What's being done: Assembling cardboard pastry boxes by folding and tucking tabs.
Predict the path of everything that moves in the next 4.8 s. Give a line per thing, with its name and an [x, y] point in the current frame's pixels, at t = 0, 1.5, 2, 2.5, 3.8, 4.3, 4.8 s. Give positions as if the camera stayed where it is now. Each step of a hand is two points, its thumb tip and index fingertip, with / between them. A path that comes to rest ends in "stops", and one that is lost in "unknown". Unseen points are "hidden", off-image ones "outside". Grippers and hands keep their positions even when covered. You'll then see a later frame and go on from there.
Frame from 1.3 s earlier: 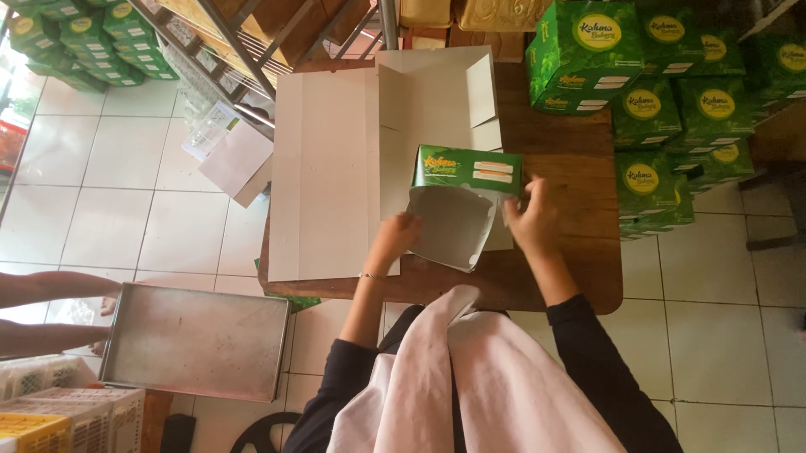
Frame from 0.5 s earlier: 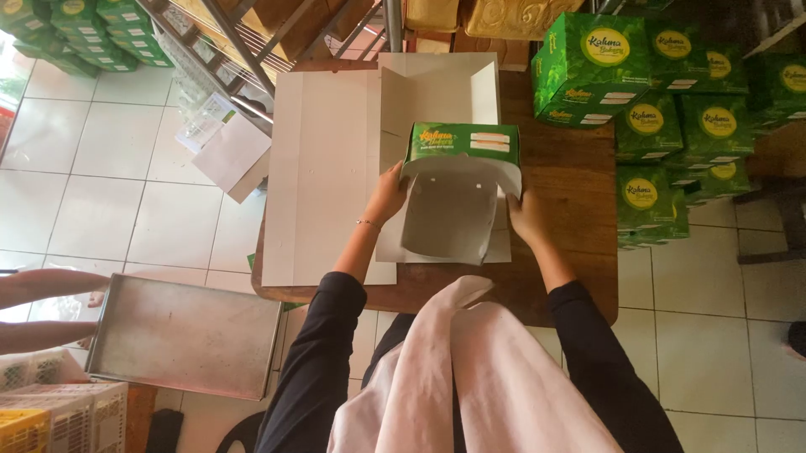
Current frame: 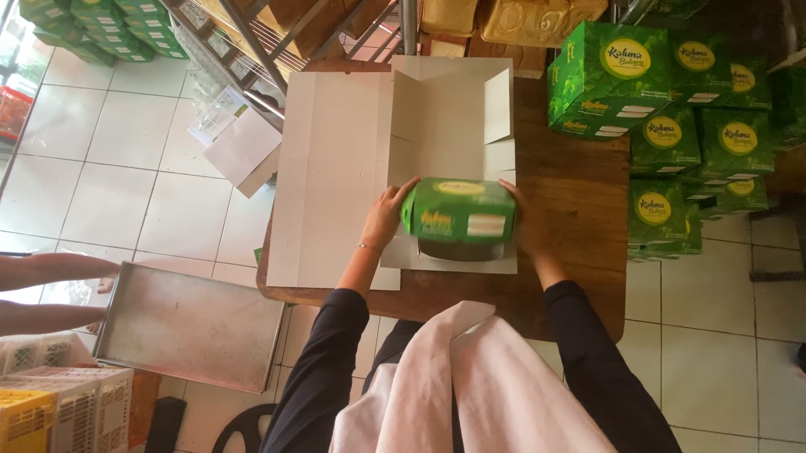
green Kaluna Bakery box: [460, 214] [457, 224] [466, 218] [586, 121] [629, 63] [643, 61] [643, 61]
left hand: [397, 206]/[416, 176] [443, 273]/[430, 201] [450, 261]/[436, 199] [551, 180]/[530, 104] [575, 108]/[581, 60] [529, 169]/[530, 141] [404, 253]/[394, 234]
right hand: [504, 210]/[503, 182] [461, 270]/[495, 209] [472, 260]/[499, 207] [577, 182]/[634, 119] [634, 111]/[664, 64] [657, 155]/[708, 119] [515, 260]/[535, 241]

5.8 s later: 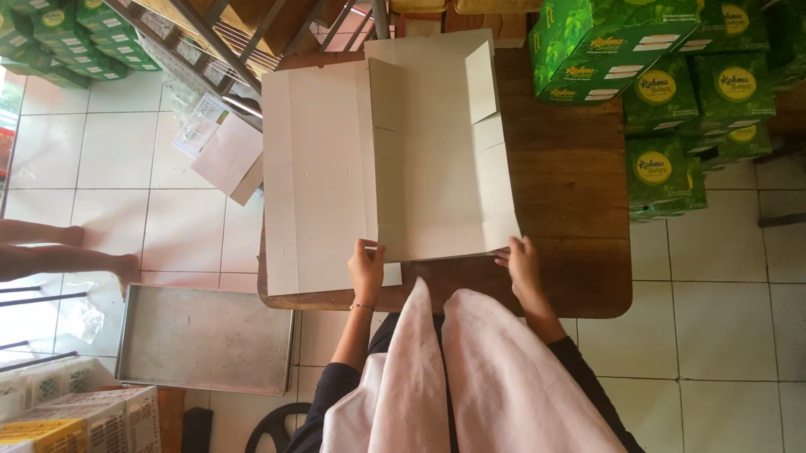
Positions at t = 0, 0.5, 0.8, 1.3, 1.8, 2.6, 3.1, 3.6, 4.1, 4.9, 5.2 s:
foldable green pastry box blank with grey inside: [438, 151] [444, 135] [438, 110] [452, 154] [467, 160] [464, 163] [469, 160] [473, 155] [475, 156] [465, 164] [460, 163]
left hand: [381, 246]/[374, 247] [414, 256]/[417, 245] [427, 265]/[430, 242] [387, 229]/[412, 226] [423, 229]/[428, 231] [413, 223]/[415, 221] [438, 235]/[430, 238] [442, 237]/[436, 239] [449, 235]/[440, 238] [444, 252]/[428, 247] [434, 252]/[423, 250]
right hand: [511, 237]/[509, 237] [535, 184]/[518, 188] [539, 136]/[526, 136] [544, 247]/[535, 249] [441, 272]/[448, 234] [451, 254]/[459, 250] [452, 239]/[456, 237] [460, 245]/[459, 238] [460, 244]/[459, 237] [448, 244]/[441, 238] [439, 244]/[434, 237]

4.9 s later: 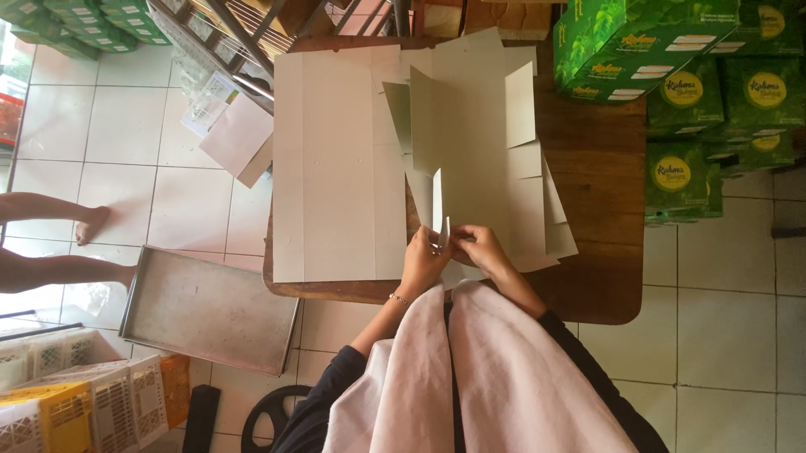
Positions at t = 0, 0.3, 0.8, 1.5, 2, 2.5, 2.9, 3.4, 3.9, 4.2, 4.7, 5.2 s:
foldable green pastry box blank with grey inside: [479, 157] [474, 156] [470, 157] [468, 161] [454, 143] [441, 141] [444, 133] [440, 134] [438, 135] [445, 139] [451, 139] [457, 146]
left hand: [450, 246]/[435, 240] [441, 245]/[430, 242] [436, 244]/[425, 239] [416, 235]/[409, 234] [413, 228]/[410, 206] [446, 234]/[437, 237] [433, 221]/[423, 221] [434, 233]/[433, 223] [442, 237]/[439, 228] [447, 230]/[444, 220] [463, 232]/[465, 232] [416, 186]/[401, 164]
right hand: [454, 238]/[448, 231] [445, 237]/[441, 230] [438, 239]/[435, 237] [512, 239]/[529, 240] [481, 228]/[484, 236] [474, 223]/[477, 233] [449, 230]/[455, 236] [452, 230]/[453, 235] [452, 229]/[449, 234] [457, 232]/[462, 236] [460, 239]/[478, 237] [482, 235]/[497, 237]

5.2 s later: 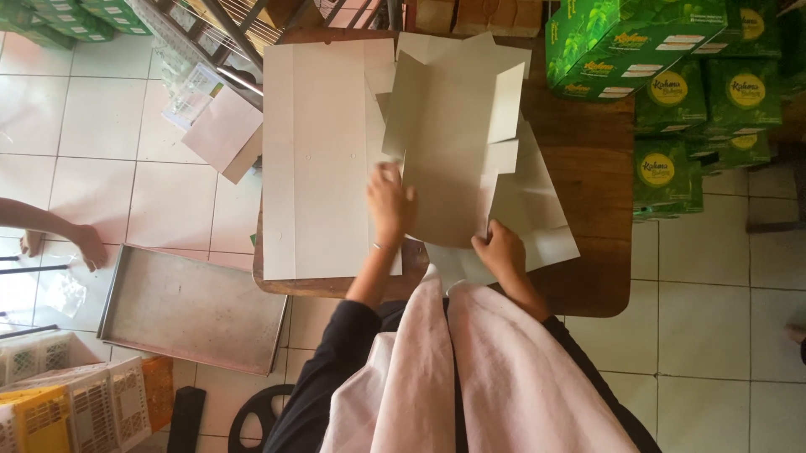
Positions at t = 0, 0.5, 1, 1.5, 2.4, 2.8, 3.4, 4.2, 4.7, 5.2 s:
foldable green pastry box blank with grey inside: [451, 148] [457, 145] [472, 146] [475, 178] [474, 170] [470, 161] [472, 150] [477, 158] [466, 165] [467, 165]
left hand: [410, 188]/[395, 165] [404, 173]/[401, 167] [434, 190]/[432, 195] [447, 236]/[442, 235] [452, 230]/[445, 232] [449, 220]/[444, 226] [436, 206]/[432, 216] [439, 220]/[432, 215] [441, 232]/[425, 223] [429, 224]/[411, 219]
right hand: [475, 237]/[490, 238] [496, 227]/[507, 230] [533, 235]/[542, 238] [429, 213]/[446, 199] [467, 186]/[461, 177] [446, 189]/[448, 184] [446, 203]/[446, 193] [443, 215]/[448, 206] [438, 213]/[434, 212] [437, 222]/[438, 214]

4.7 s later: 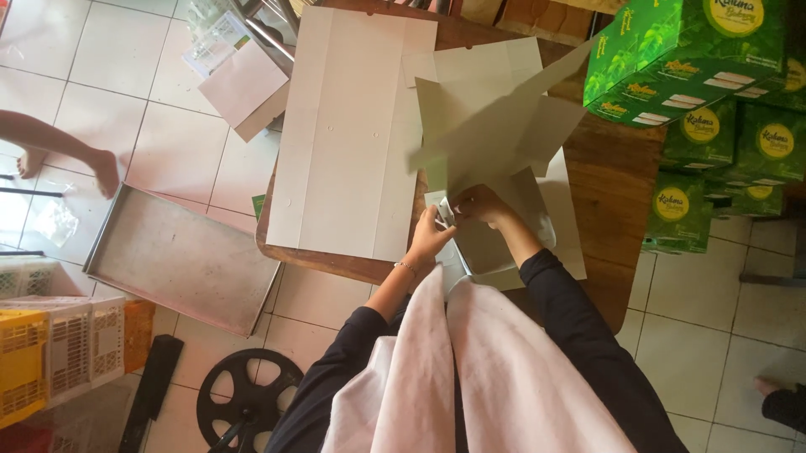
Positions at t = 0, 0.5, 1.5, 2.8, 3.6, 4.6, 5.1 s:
foldable green pastry box blank with grey inside: [494, 164] [495, 163] [492, 164] [484, 144] [404, 141] [421, 183] [426, 189]
left hand: [457, 227]/[442, 215] [447, 217]/[430, 209] [445, 213]/[436, 209] [449, 210]/[440, 172] [452, 150]/[449, 149] [469, 191]/[463, 186] [471, 194]/[465, 189]
right hand: [457, 207]/[453, 206] [453, 216]/[455, 208] [455, 206]/[448, 207] [529, 189]/[528, 179] [500, 201]/[494, 182] [485, 183]/[488, 190] [484, 183]/[491, 187]

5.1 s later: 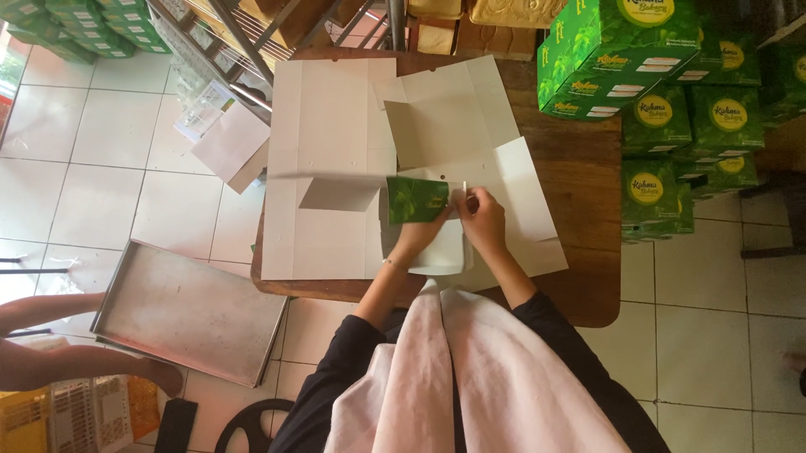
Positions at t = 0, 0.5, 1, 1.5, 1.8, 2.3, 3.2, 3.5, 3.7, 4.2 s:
foldable green pastry box blank with grey inside: [405, 208] [404, 207] [405, 210] [413, 212] [401, 221] [401, 225] [421, 197] [425, 197] [450, 192] [461, 188]
left hand: [449, 207]/[443, 204] [444, 200]/[446, 195] [444, 205]/[447, 202] [444, 223]/[447, 213] [441, 222]/[445, 212] [441, 210]/[445, 200] [456, 206]/[457, 197] [460, 219]/[465, 210] [430, 200]/[431, 191] [412, 144]/[400, 127]
right hand: [458, 195]/[466, 198] [458, 198]/[461, 195] [462, 201]/[460, 202] [464, 198]/[467, 198] [463, 201]/[469, 199] [459, 202]/[470, 197] [462, 205]/[475, 206] [471, 211]/[477, 210] [478, 212]/[484, 214] [480, 237]/[488, 223]

